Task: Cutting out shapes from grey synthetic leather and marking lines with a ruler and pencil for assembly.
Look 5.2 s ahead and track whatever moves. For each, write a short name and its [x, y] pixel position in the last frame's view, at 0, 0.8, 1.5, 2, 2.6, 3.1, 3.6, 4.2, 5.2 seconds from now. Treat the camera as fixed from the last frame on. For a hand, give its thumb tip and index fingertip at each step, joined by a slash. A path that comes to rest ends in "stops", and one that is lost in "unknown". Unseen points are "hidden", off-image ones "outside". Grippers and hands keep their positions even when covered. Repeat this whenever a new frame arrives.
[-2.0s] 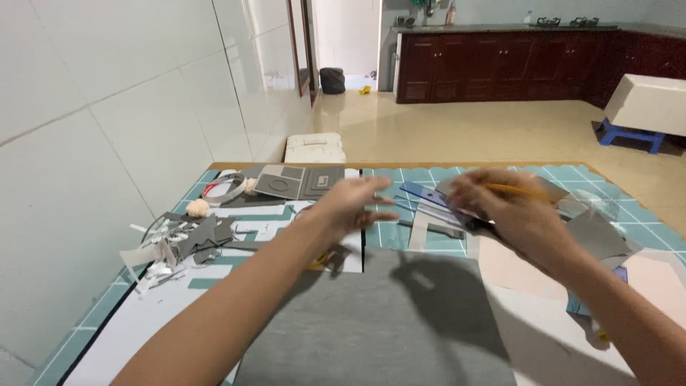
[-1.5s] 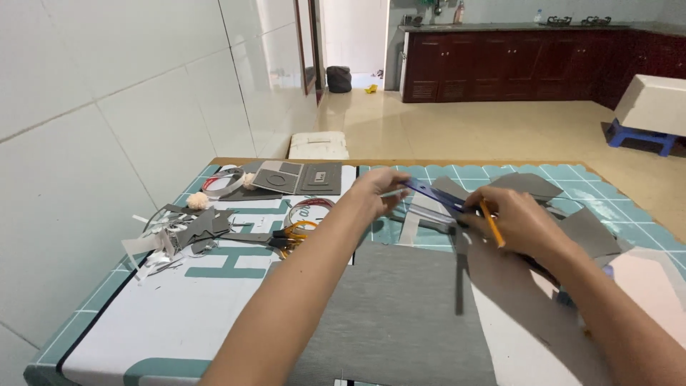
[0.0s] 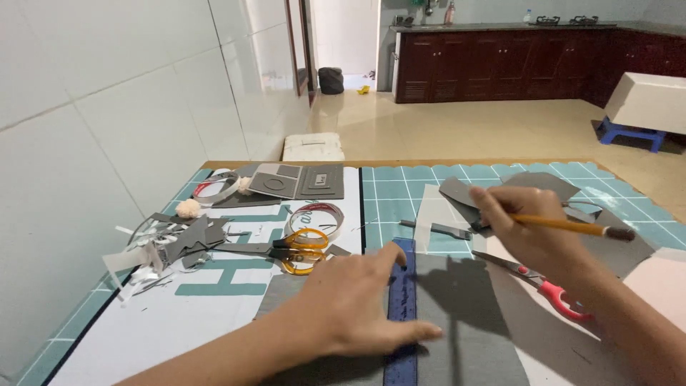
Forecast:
orange pencil: [557, 224] [516, 245] [460, 286] [503, 296] outside outside outside [619, 360] [558, 232]
blue plastic ruler: [402, 316] [356, 310] [367, 320] [366, 329] [363, 339] [363, 339] [363, 339] [367, 332] [487, 333]
red-handled scissors: [541, 284] [541, 284] [541, 284] [541, 284] [541, 284] [569, 260] [592, 261] stops
white thread spool with teal label: [613, 303] [613, 303] [613, 303] [613, 303] [613, 303] [640, 272] stops
white paper sheet: [579, 348] [579, 348] [579, 348] [579, 348] [626, 347] [651, 327] [678, 325] stops
curved grey leather scrap: [520, 187] [520, 187] [520, 187] [520, 187] [520, 187] [507, 183] stops
angular notched grey leather scrap: [616, 241] [616, 241] [616, 241] [616, 241] [616, 241] [595, 210] stops
long black tool: [523, 242] [523, 242] [523, 242] [523, 242] [523, 242] [533, 225] [538, 224] [538, 224] hidden
left hand: [434, 330]/[397, 267] [358, 342]/[377, 253] [362, 294]/[336, 273] [353, 282]/[321, 276] [349, 270]/[322, 277] [344, 272]/[318, 275] [353, 267]/[323, 282] [382, 334]/[381, 255] [519, 364]/[468, 255]
right hand: [474, 188]/[503, 231] [431, 222]/[440, 247] [434, 243]/[450, 249] [456, 253]/[445, 249] outside/[581, 355] [656, 379]/[610, 316] outside/[480, 329] [535, 336]/[490, 321] [497, 208]/[505, 233]

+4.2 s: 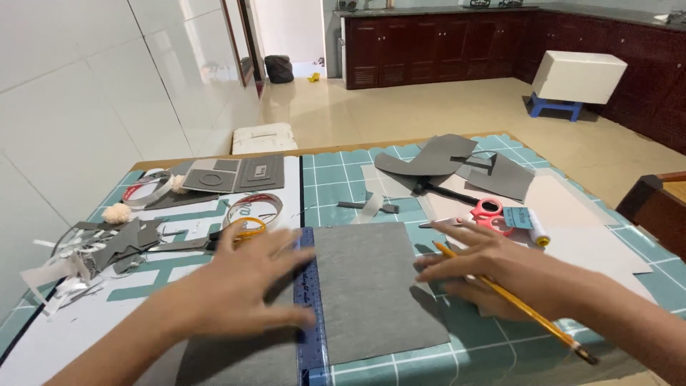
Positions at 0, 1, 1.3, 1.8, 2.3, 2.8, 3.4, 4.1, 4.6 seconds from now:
orange pencil: [510, 299] [466, 199] [471, 203] [472, 203] [479, 215] [498, 196] [474, 201] [472, 201] [465, 209]
blue plastic ruler: [310, 311] [416, 295] [411, 295] [405, 310] [413, 312] [415, 315] [420, 311] stops
left hand: [316, 309]/[316, 238] [434, 315]/[396, 228] [426, 316]/[392, 231] [411, 318]/[385, 227] [413, 313]/[391, 238] [421, 329]/[395, 237] [428, 323]/[401, 235] [431, 326]/[400, 234] [433, 327]/[399, 237]
right hand: [448, 290]/[414, 283] [416, 183]/[424, 204] [417, 178]/[413, 206] [429, 179]/[408, 190] [433, 182]/[418, 195] [428, 176]/[437, 207] [407, 202]/[425, 221] [408, 205]/[423, 220] [404, 210]/[424, 224]

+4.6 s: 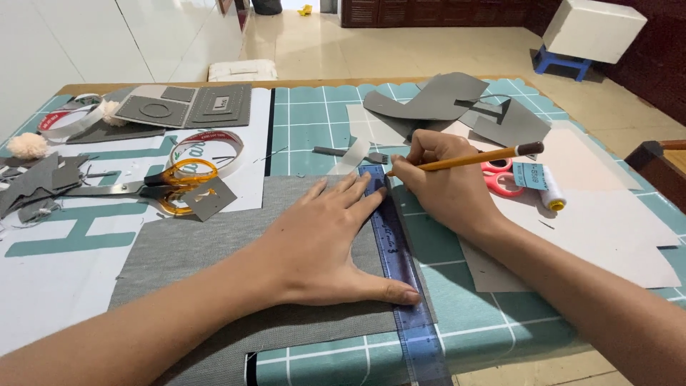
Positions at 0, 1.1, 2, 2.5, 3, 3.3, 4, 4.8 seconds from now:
orange pencil: [467, 160] [549, 278] [594, 307] [515, 189] [458, 133] [458, 153] [597, 291] [564, 239]
blue plastic ruler: [401, 279] [413, 290] [407, 291] [406, 287] stops
right hand: [392, 157]/[414, 176] [438, 259]/[477, 291] [456, 299]/[486, 326] [421, 215]/[460, 239] [398, 152]/[418, 169] [390, 147]/[412, 171] [446, 279]/[487, 306] [450, 281]/[489, 304]

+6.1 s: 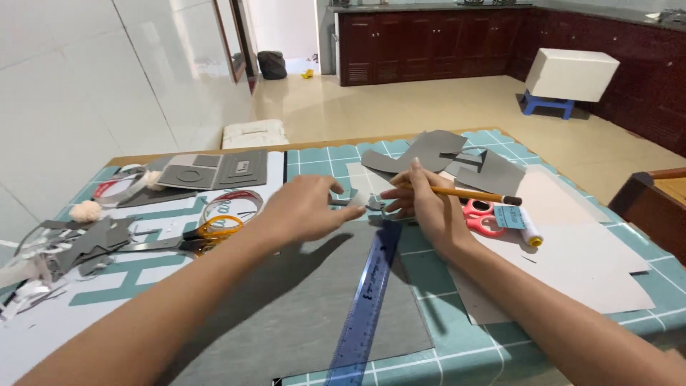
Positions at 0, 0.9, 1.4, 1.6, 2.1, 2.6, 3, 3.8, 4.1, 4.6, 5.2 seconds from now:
orange pencil: [459, 193] [461, 191] [403, 246] [407, 247] [440, 197] [456, 215] [402, 245] [428, 207] [426, 206] [400, 253] [425, 215]
blue plastic ruler: [364, 306] [347, 290] [349, 298] [348, 301] [346, 301] [347, 303] [348, 306] [348, 310] [347, 311] [340, 312] [296, 317]
translucent L-shaped paper offcut: [361, 195] [364, 204] [361, 199] [364, 192] [383, 166] [359, 208] [358, 203] [386, 171] [362, 197] [359, 194] [380, 167]
left hand: [363, 208]/[341, 195] [343, 309]/[363, 247] [345, 315]/[343, 244] [346, 325]/[339, 246] [345, 331]/[336, 240] [345, 340]/[339, 239] [347, 342]/[339, 241] [343, 341]/[337, 243] [344, 341]/[338, 242] [336, 345]/[332, 243] [289, 354]/[290, 247]
right hand: [412, 162]/[390, 183] [411, 158]/[387, 181] [366, 227]/[364, 218] [382, 213]/[375, 206] [426, 174]/[428, 168] [396, 176]/[382, 181] [366, 236]/[376, 232] [426, 205]/[429, 196] [421, 198]/[412, 187] [365, 240]/[354, 216] [437, 201]/[414, 188]

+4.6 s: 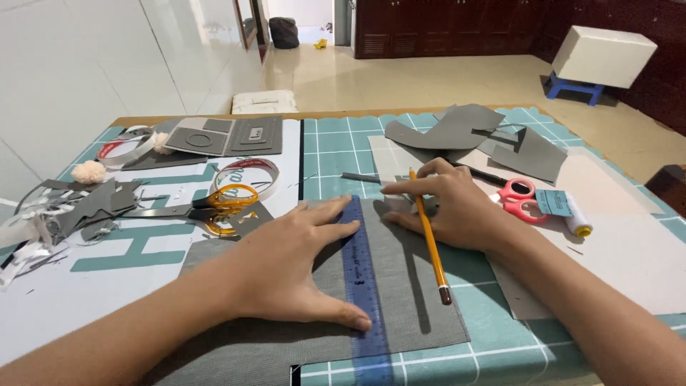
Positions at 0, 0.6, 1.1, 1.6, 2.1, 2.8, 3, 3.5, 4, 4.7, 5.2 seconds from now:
orange pencil: [430, 236] [456, 196] [403, 270] [385, 204] [418, 217] [418, 212] [420, 214] [421, 213] [391, 183] [402, 183] [400, 182]
blue plastic ruler: [361, 295] [310, 298] [310, 295] [310, 298] stops
translucent L-shaped paper offcut: [386, 169] [409, 141] [385, 170] [386, 171] [388, 172] [386, 170] [387, 171] [385, 168] [368, 156] stops
left hand: [363, 332]/[357, 220] [312, 338]/[312, 223] [311, 335]/[315, 226] [309, 334]/[313, 221] [308, 343]/[312, 220] [307, 343]/[312, 217] [306, 344]/[313, 220] [306, 344]/[314, 218] [307, 338]/[313, 215] [316, 333]/[311, 209] [312, 336]/[311, 210]
right hand: [392, 220]/[380, 193] [471, 181]/[445, 166] [347, 219]/[322, 205] [353, 193]/[348, 150] [421, 190]/[397, 179] [397, 187]/[398, 174] [410, 182]/[399, 173] [407, 181]/[397, 168] [335, 181]/[346, 194] [334, 176]/[343, 195] [332, 176]/[347, 198]

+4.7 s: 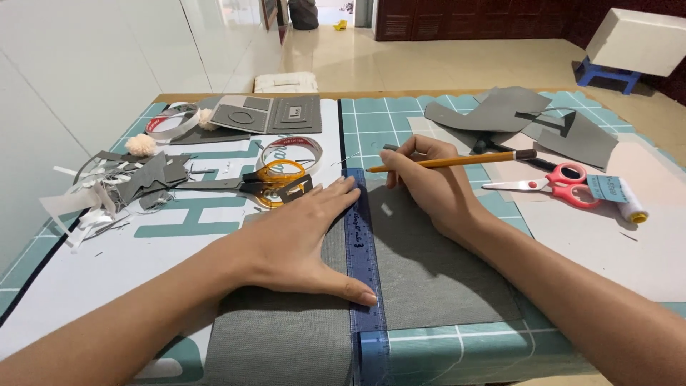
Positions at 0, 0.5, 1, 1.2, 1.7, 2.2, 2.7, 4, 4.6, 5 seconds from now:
orange pencil: [452, 162] [451, 160] [439, 163] [439, 164] [423, 187] [429, 189] [471, 228] [514, 274] [485, 239] [448, 163]
right hand: [382, 153]/[390, 172] [380, 154]/[395, 175] [374, 158]/[393, 179] [373, 158]/[391, 180] [367, 172]/[389, 189] [368, 176]/[389, 194] [384, 218]/[414, 240] [405, 293]/[436, 318] [400, 270]/[425, 291] [385, 181]/[403, 199]

